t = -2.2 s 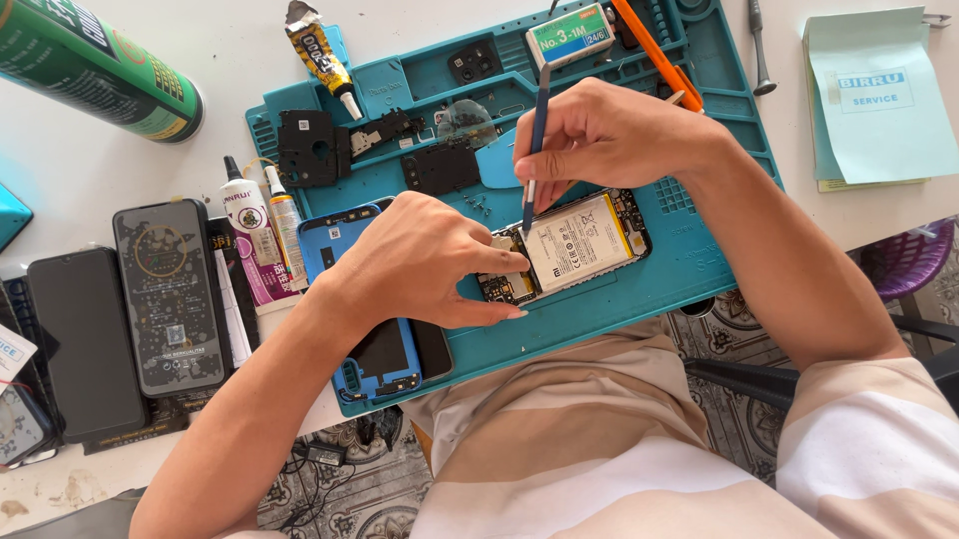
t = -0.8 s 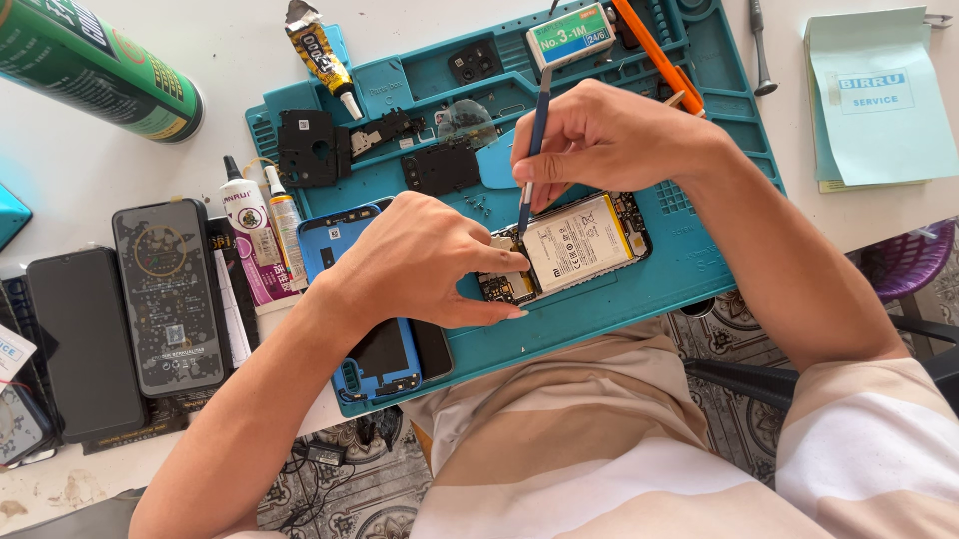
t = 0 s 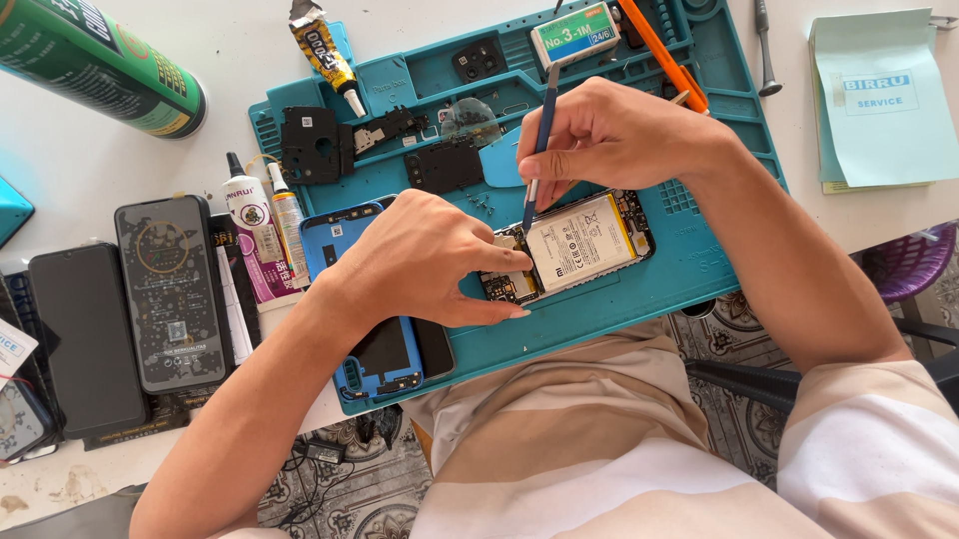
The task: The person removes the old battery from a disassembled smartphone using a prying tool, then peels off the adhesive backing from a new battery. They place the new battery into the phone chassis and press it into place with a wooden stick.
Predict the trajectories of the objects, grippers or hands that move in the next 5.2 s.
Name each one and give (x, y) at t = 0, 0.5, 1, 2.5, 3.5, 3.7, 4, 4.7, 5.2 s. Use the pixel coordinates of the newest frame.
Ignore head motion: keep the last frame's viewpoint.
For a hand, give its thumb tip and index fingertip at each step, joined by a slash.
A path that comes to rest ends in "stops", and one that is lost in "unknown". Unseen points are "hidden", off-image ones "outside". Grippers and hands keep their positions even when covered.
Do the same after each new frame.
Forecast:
right hand: (526, 175)/(532, 182) (527, 180)/(531, 186) (527, 185)/(533, 189) (527, 187)/(530, 189) (527, 191)/(528, 190) stops

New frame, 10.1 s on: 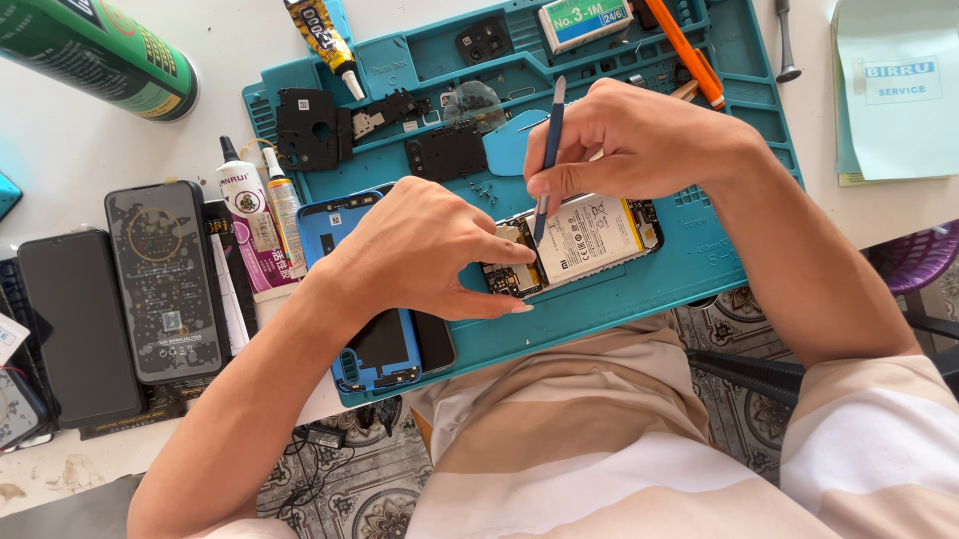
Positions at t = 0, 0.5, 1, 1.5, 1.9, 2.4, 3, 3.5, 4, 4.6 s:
right hand: (540, 202)/(537, 195) (540, 199)/(535, 194) (540, 198)/(537, 193) (539, 199)/(535, 194) (542, 199)/(539, 192) (541, 193)/(538, 191) (542, 184)/(542, 183) (543, 188)/(544, 186) (544, 182)/(542, 183) (546, 194)/(544, 189)

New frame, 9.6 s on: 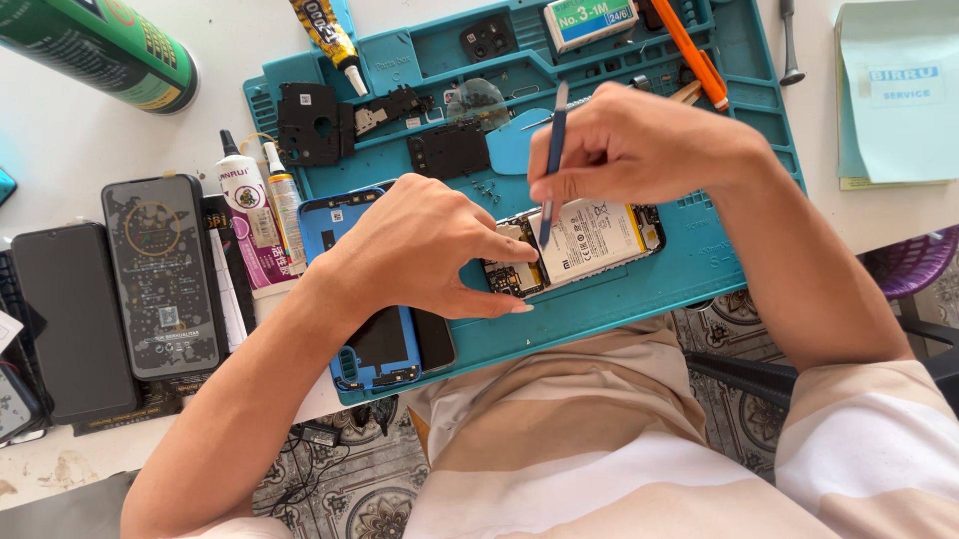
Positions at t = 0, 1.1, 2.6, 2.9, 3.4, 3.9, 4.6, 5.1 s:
blue pry tool: (553, 166) (657, 191) (616, 187) (602, 193) (619, 223) (640, 233) (599, 281) (604, 283)
left hand: (520, 310)/(526, 261) (507, 300)/(516, 257) (513, 301)/(522, 253) (516, 299)/(522, 253) (528, 326)/(537, 265) (530, 346)/(541, 276) (545, 322)/(547, 274) (543, 358)/(552, 281)
right hand: (542, 201)/(542, 199) (641, 201)/(636, 207) (600, 190)/(594, 200) (589, 191)/(586, 200) (615, 224)/(606, 229) (627, 249)/(608, 247) (594, 282)/(575, 267) (607, 276)/(591, 265)

